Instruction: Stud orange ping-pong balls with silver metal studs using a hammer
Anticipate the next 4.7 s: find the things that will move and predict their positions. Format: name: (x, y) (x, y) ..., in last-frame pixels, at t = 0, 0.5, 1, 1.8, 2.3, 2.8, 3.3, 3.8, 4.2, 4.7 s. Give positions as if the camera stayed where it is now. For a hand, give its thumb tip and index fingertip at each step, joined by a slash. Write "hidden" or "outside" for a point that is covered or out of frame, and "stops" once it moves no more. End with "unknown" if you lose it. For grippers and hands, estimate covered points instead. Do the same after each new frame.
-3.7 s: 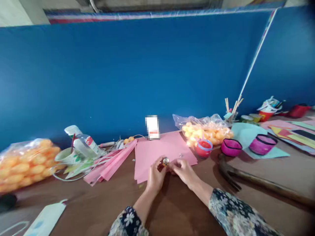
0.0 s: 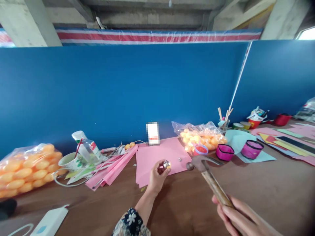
claw hammer with wooden handle: (216, 187) (192, 184) (192, 184) (192, 185) (191, 185) (192, 184) (191, 184) (191, 182) (191, 186) (225, 193)
right hand: (224, 204)/(215, 202) (193, 189)/(188, 189) (191, 188)/(187, 188) (191, 189)/(187, 190) (191, 188)/(187, 192) (191, 189)/(187, 190) (190, 186)/(187, 189) (189, 187)/(186, 190) (190, 190)/(188, 192) (233, 203)/(231, 201)

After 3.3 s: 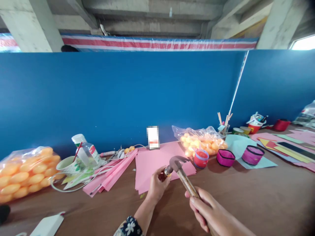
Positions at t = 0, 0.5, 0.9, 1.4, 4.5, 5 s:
claw hammer with wooden handle: (192, 191) (192, 189) (192, 193) (227, 200) (260, 195) (260, 195)
right hand: (191, 193)/(188, 196) (191, 194)/(188, 197) (192, 196)/(189, 199) (236, 211)/(234, 209) unknown

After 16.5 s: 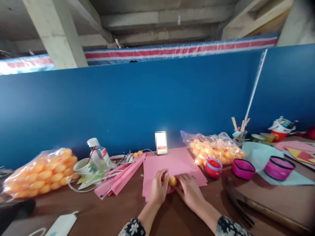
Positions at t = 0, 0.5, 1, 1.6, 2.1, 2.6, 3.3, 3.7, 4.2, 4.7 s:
orange ping-pong ball with silver studs: (172, 181) (170, 177) (169, 177) (169, 176) (170, 172) (172, 174) (174, 175) stops
small silver metal stud: hidden hidden hidden hidden (190, 167) (181, 175) (180, 175) stops
left hand: (167, 174)/(169, 171) (171, 179)/(172, 172) (172, 181)/(171, 170) (172, 180)/(171, 172) (174, 176)/(170, 167) (172, 174)/(170, 168) (176, 178)/(173, 170) (177, 178)/(172, 169) (177, 178)/(174, 170) (178, 180)/(175, 171)
right hand: (178, 185)/(174, 179) (189, 174)/(185, 168) (195, 176)/(192, 176) (193, 174)/(189, 172) (193, 170)/(190, 167) (183, 176)/(181, 174) (182, 176)/(181, 175) (182, 176)/(182, 177) (181, 177)/(180, 178) (179, 178)/(178, 179)

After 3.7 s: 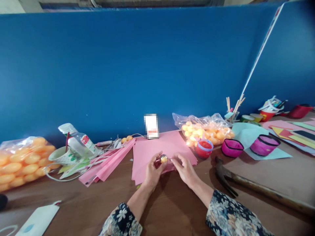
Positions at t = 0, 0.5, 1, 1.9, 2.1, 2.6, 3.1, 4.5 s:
right hand: (172, 159)/(172, 160) (171, 161)/(170, 161) (169, 162)/(168, 163) (169, 162)/(169, 163) stops

